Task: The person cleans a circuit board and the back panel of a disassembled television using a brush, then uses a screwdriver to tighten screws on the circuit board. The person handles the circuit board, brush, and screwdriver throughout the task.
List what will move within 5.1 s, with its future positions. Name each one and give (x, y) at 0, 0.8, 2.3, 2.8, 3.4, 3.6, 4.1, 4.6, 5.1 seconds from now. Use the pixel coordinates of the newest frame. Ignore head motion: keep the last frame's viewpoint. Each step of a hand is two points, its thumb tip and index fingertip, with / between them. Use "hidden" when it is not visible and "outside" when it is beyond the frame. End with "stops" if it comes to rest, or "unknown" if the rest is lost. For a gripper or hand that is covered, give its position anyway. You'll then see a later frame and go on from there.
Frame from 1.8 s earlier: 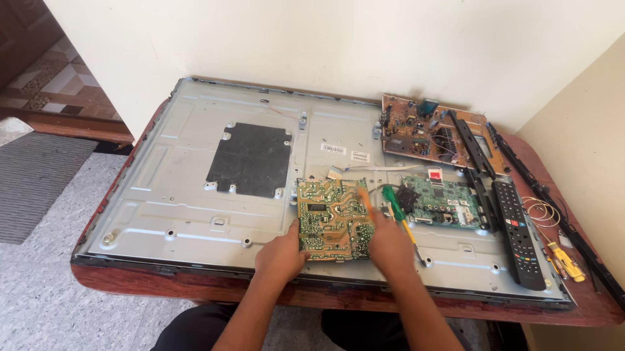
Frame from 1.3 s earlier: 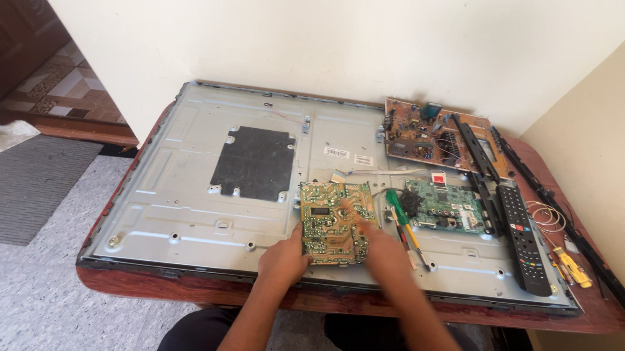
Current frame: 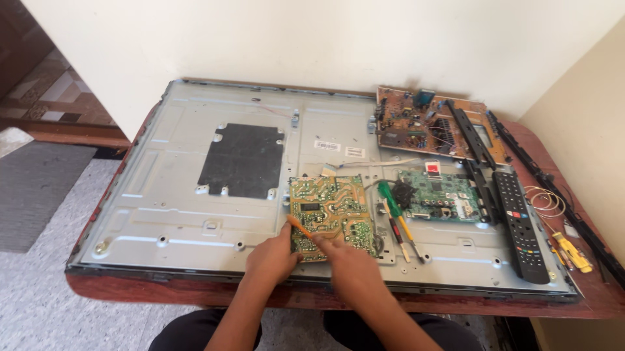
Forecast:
yellow-brown power supply circuit board: (331, 218) (330, 217) (328, 217) (330, 219) (343, 202) (353, 198) (348, 222) (342, 210) (335, 200)
orange toothbrush: (311, 237) (335, 248) (397, 255) (364, 195) (418, 197) (422, 198) (421, 205) (418, 206) (413, 198)
left hand: (301, 257)/(286, 221) (301, 257)/(286, 219) (299, 255)/(289, 218) (301, 248)/(289, 218) (306, 241)/(300, 214) (297, 223)/(299, 210) (291, 219)/(295, 217) (299, 221)/(311, 219) (299, 209)/(304, 202)
right hand: (346, 262)/(322, 237) (367, 268)/(344, 248) (430, 265)/(406, 251) (365, 214)/(359, 216) (407, 200)/(401, 197) (414, 199)/(407, 198) (407, 217)/(410, 204) (393, 225)/(409, 218) (395, 214)/(393, 213)

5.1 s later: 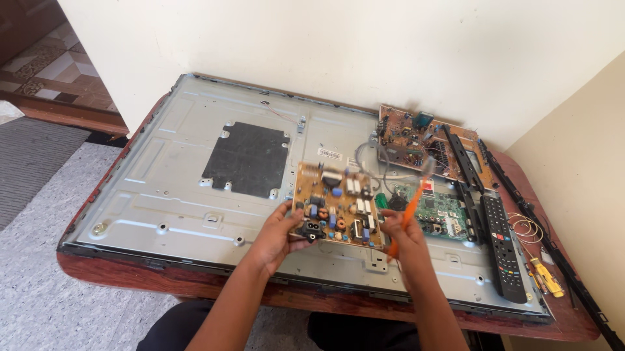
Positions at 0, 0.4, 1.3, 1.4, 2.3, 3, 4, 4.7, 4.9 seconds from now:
yellow-brown power supply circuit board: (336, 205) (324, 176) (314, 179) (316, 179) (312, 178) (311, 180) (323, 195) stops
orange toothbrush: (410, 210) (383, 244) (323, 260) (335, 245) (331, 239) (340, 257) (344, 270) (387, 241) (361, 271)
left hand: (301, 210)/(305, 204) (277, 186)/(289, 180) (268, 191)/(280, 183) (268, 191)/(279, 182) (263, 192)/(272, 183) (262, 194)/(271, 184) (278, 201)/(286, 195) stops
right hand: (393, 224)/(390, 223) (386, 256)/(384, 238) (358, 268)/(333, 256) (365, 260)/(341, 244) (341, 249)/(327, 233) (368, 266)/(348, 252) (375, 274)/(357, 261) (391, 255)/(380, 240) (389, 275)/(373, 261)

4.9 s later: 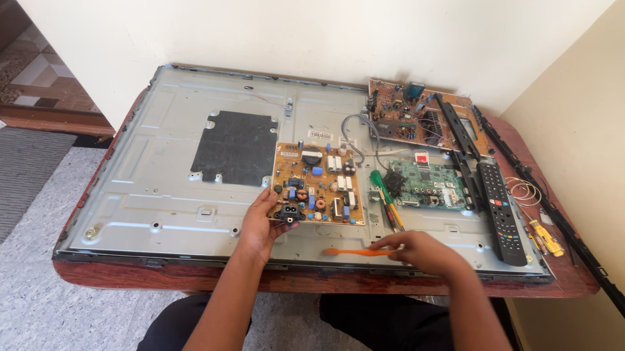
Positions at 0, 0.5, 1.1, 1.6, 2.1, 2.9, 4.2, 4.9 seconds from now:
yellow-brown power supply circuit board: (316, 183) (329, 203) (331, 215) stops
orange toothbrush: (361, 253) (406, 244) (421, 212) (359, 234) (345, 235) (335, 221) (326, 220) (335, 210)
left hand: (273, 194)/(279, 186) (292, 208)/(301, 203) (301, 229)/(300, 219) (310, 234)/(297, 222) (318, 260)/(298, 224) (315, 261)/(301, 221) (316, 262)/(293, 227) (318, 260)/(295, 220)
right hand: (390, 254)/(373, 241) (426, 257)/(405, 245) (435, 232)/(427, 212) (375, 255)/(367, 229) (356, 263)/(350, 233) (354, 240)/(341, 218) (348, 228)/(332, 218) (359, 223)/(342, 209)

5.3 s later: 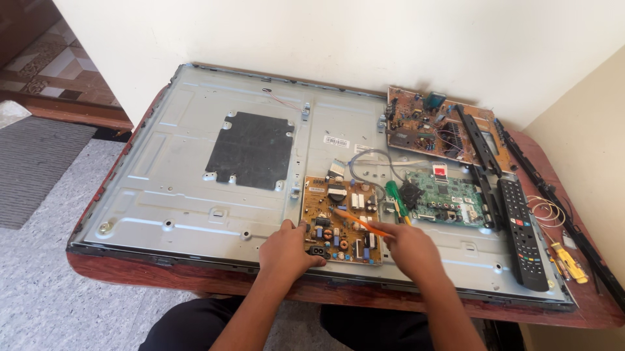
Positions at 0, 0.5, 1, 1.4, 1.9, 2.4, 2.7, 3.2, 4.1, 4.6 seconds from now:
orange toothbrush: (364, 225) (363, 230) (356, 232) (360, 231) (351, 223) (353, 227) (382, 218) (366, 224) (357, 216) (368, 225)
right hand: (384, 237)/(370, 223) (384, 245)/(371, 230) (384, 246)/(375, 236) (381, 242)/(372, 232) (369, 234)/(360, 223) (372, 237)/(364, 225) (400, 234)/(388, 216) (371, 246)/(369, 227) (364, 234)/(362, 218) (375, 238)/(372, 224)

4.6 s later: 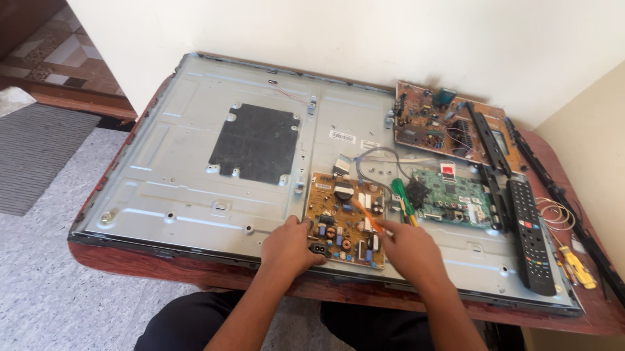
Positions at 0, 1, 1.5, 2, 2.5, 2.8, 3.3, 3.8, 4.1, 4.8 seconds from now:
orange toothbrush: (372, 221) (347, 217) (332, 216) (336, 222) (356, 226) (352, 208) (286, 168) (265, 192) (199, 180) (251, 188)
left hand: (324, 265)/(308, 224) (321, 264)/(305, 223) (324, 264)/(305, 222) (324, 265)/(305, 224) (326, 266)/(304, 222) (324, 258)/(308, 220) (278, 201)/(278, 195) (248, 220)/(259, 197) (186, 218)/(195, 191) (234, 214)/(246, 191)
right hand: (379, 234)/(376, 220) (341, 221)/(337, 206) (343, 235)/(332, 215) (350, 238)/(338, 222) (373, 243)/(358, 225) (363, 227)/(357, 211) (298, 236)/(322, 186) (308, 217)/(338, 171) (307, 218)/(329, 174) (300, 232)/(307, 192)

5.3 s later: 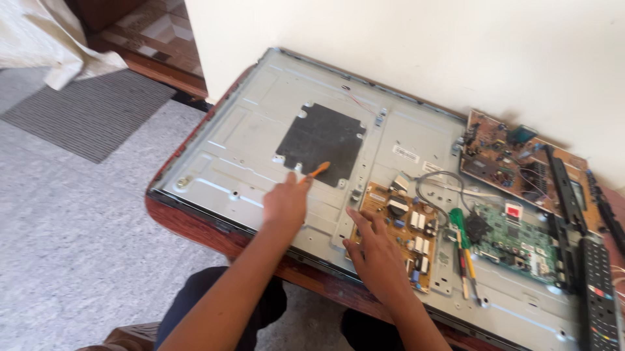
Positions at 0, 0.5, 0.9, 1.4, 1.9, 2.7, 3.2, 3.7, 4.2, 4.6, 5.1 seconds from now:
orange toothbrush: (310, 176) (306, 173) (288, 155) (285, 155) (296, 165) (302, 153) (306, 145) (275, 135) (277, 142) (313, 146) (333, 152)
left hand: (298, 192)/(307, 176) (291, 192)/(306, 173) (274, 181)/(285, 159) (273, 180)/(283, 155) (280, 183)/(291, 168) (282, 178)/(301, 153) (291, 166)/(309, 140) (264, 159)/(271, 133) (266, 163)/(276, 143) (299, 162)/(313, 142) (315, 169)/(332, 150)

